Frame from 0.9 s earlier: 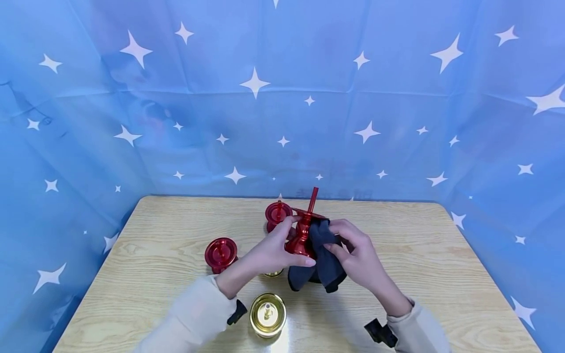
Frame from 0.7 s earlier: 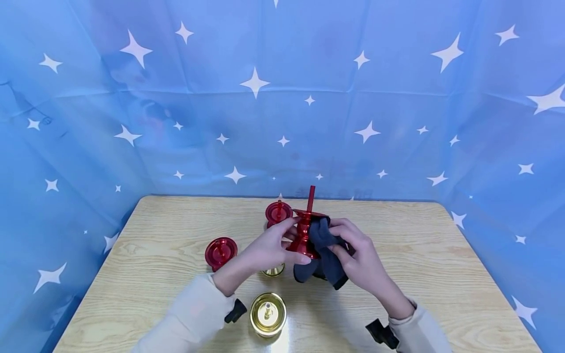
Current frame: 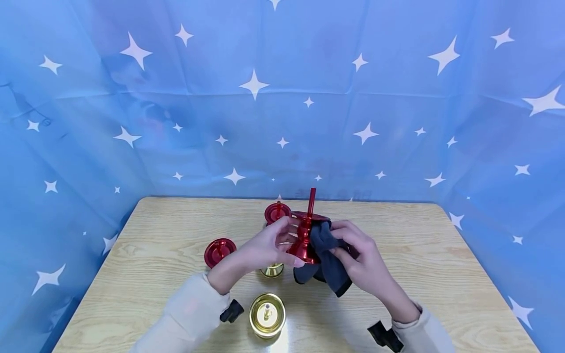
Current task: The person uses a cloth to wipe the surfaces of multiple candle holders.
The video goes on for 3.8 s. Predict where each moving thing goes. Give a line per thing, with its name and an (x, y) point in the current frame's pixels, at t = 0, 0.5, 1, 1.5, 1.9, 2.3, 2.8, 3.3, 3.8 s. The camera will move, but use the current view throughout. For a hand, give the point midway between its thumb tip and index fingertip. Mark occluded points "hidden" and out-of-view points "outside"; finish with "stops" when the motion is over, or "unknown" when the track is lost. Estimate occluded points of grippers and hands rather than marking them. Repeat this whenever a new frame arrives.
red candle holder: (305, 234) (311, 233) (305, 233) (275, 198) (222, 193) (221, 215) (229, 219) stops
dark gray and pink cloth: (327, 258) (326, 263) (327, 261) (323, 255) (336, 258) (338, 261) (338, 262) (367, 245) (374, 252)
left hand: (311, 243) (307, 228) (300, 218) (264, 196) (216, 192) (216, 214) (222, 219) stops
right hand: (334, 244) (338, 244) (333, 245) (340, 240) (356, 239) (360, 244) (361, 245) (387, 223) (358, 242)

